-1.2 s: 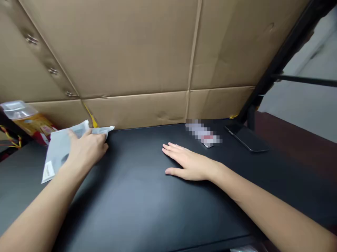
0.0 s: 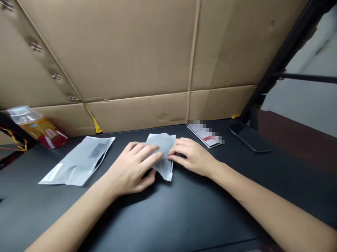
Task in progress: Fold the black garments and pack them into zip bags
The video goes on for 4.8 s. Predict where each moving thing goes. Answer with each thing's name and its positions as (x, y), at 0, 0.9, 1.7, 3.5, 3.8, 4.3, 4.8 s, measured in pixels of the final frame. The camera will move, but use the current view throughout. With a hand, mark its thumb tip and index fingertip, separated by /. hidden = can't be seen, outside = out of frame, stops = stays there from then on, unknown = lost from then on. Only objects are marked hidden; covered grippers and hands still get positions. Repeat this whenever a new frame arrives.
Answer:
frosted zip bag: (160, 153) (157, 152) (156, 150) (71, 152) stops
black garment with white logo: hidden hidden (160, 142) (181, 159) (158, 142) (160, 153) (155, 194)
left hand: (154, 167)/(164, 155) (157, 167)/(165, 165) (133, 151)/(145, 147) (169, 166)/(170, 145) (123, 138)/(131, 134) (132, 158)/(147, 140) (156, 177)/(161, 149)
right hand: (170, 156)/(170, 157) (168, 163)/(166, 165) (185, 141)/(188, 145) (188, 127)/(183, 125) (178, 145)/(194, 150) (182, 147)/(184, 147) (181, 183)/(166, 178)

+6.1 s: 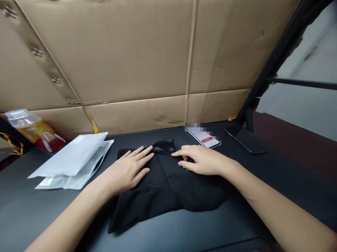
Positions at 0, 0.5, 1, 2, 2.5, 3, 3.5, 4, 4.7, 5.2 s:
black garment with white logo: (164, 185) (167, 184) (165, 187) (168, 193) (168, 197) (165, 192) (175, 181) (155, 180) (174, 172) (163, 187)
left hand: (148, 168)/(156, 156) (144, 202)/(154, 154) (146, 164)/(148, 151) (135, 152)/(140, 149) (139, 185)/(139, 184) (109, 212)/(129, 194) (174, 192)/(184, 173) (137, 159)/(151, 159) (139, 154)/(148, 154) (160, 171)/(169, 167)
right hand: (180, 163)/(171, 157) (186, 166)/(189, 151) (183, 168)/(189, 170) (180, 149)/(172, 145) (185, 162)/(180, 163) (224, 192)/(219, 191) (214, 180)/(226, 180) (156, 190)/(149, 168) (185, 163)/(193, 155) (160, 159)/(162, 170)

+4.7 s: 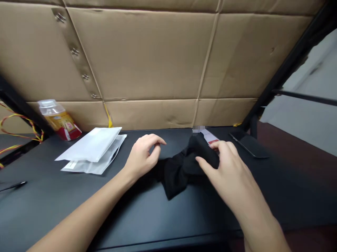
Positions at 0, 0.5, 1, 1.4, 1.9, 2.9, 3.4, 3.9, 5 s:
frosted zip bag: (91, 145) (91, 145) (87, 144) (90, 141) (165, 160) (152, 165) (152, 176) (151, 176) (155, 164)
black garment with white logo: (185, 166) (175, 177) (175, 171) (174, 170) (182, 176) (181, 179) (181, 180) (185, 179) (173, 166)
left hand: (157, 146)/(165, 146) (176, 162)/(182, 160) (118, 143)/(113, 139) (110, 137)/(108, 141) (169, 153)/(174, 157) (163, 153)/(153, 164) (170, 157)/(163, 169) (175, 178)/(169, 177) (165, 153)/(167, 144)
right hand: (198, 156)/(206, 150) (179, 150)/(180, 160) (184, 146)/(186, 153) (179, 153)/(175, 155) (177, 156)/(175, 156) unknown

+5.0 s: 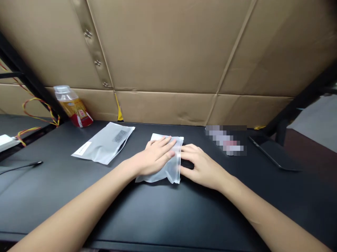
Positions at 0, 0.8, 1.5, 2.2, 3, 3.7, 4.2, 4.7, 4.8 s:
frosted zip bag: (162, 161) (174, 142) (171, 138) (177, 138) (177, 138) (175, 138) stops
black garment with white logo: (182, 165) (180, 162) (176, 153) (180, 151) (177, 152) (174, 149) (178, 149) hidden hidden
left hand: (175, 151)/(176, 141) (174, 150)/(176, 142) (174, 162)/(177, 138) (174, 148)/(174, 144) (170, 151)/(172, 146) (163, 140)/(174, 136) (171, 147)/(181, 138) (178, 148)/(181, 150) (179, 149)/(182, 151)
right hand: (175, 168)/(169, 161) (176, 170)/(171, 147) (185, 158)/(180, 145) (189, 154)/(190, 150) (191, 152)/(188, 150) (188, 153)/(186, 148) (190, 146)/(183, 144) (188, 152)/(184, 152) (188, 153)/(185, 154)

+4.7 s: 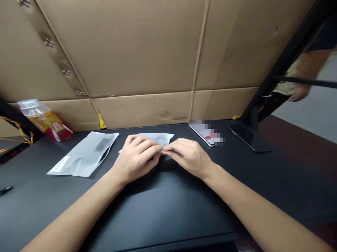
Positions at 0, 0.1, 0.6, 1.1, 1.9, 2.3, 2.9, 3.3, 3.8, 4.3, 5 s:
left hand: (157, 150)/(160, 151) (158, 150)/(161, 152) (156, 149)/(159, 151) (159, 151)/(161, 150) (153, 150)/(151, 143) (149, 146)/(151, 146) (143, 143)/(152, 140) (160, 150)/(161, 150) (152, 143)/(154, 144) (144, 139)/(144, 141) (149, 142)/(149, 143)
right hand: (165, 152)/(162, 152) (165, 152)/(163, 154) (169, 149)/(163, 153) (171, 148)/(167, 153) (177, 138)/(176, 143) (176, 139)/(175, 143) (172, 146)/(169, 150) (167, 149)/(165, 152) (171, 143)/(169, 147) (178, 139)/(176, 143) (179, 138)/(178, 143)

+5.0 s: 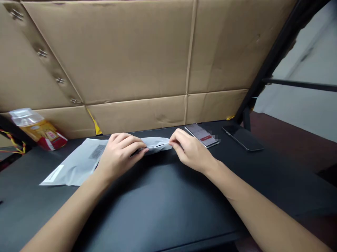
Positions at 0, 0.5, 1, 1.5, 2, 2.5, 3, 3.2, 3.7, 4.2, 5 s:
frosted zip bag: (151, 145) (148, 145) (151, 144) (155, 141) (155, 142) (156, 144) (155, 143) (155, 145) (154, 143) (154, 147) (158, 147)
left hand: (145, 147)/(144, 148) (136, 139)/(137, 142) (138, 145)/(137, 141) (139, 149)/(144, 145) (143, 150)/(145, 147) (147, 149)/(154, 150) (140, 143)/(146, 145) (150, 152)/(152, 143) (148, 150)/(145, 145) (147, 150)/(147, 151) (148, 150)/(151, 151)
right hand: (173, 142)/(173, 147) (173, 141)/(171, 146) (176, 138)/(176, 142) (179, 133)/(179, 138) (174, 143)/(172, 139) (164, 145)/(166, 147) (169, 139)/(170, 142) (165, 144)/(166, 146) (167, 151)/(162, 144) (164, 153)/(165, 150) (164, 155)/(164, 151)

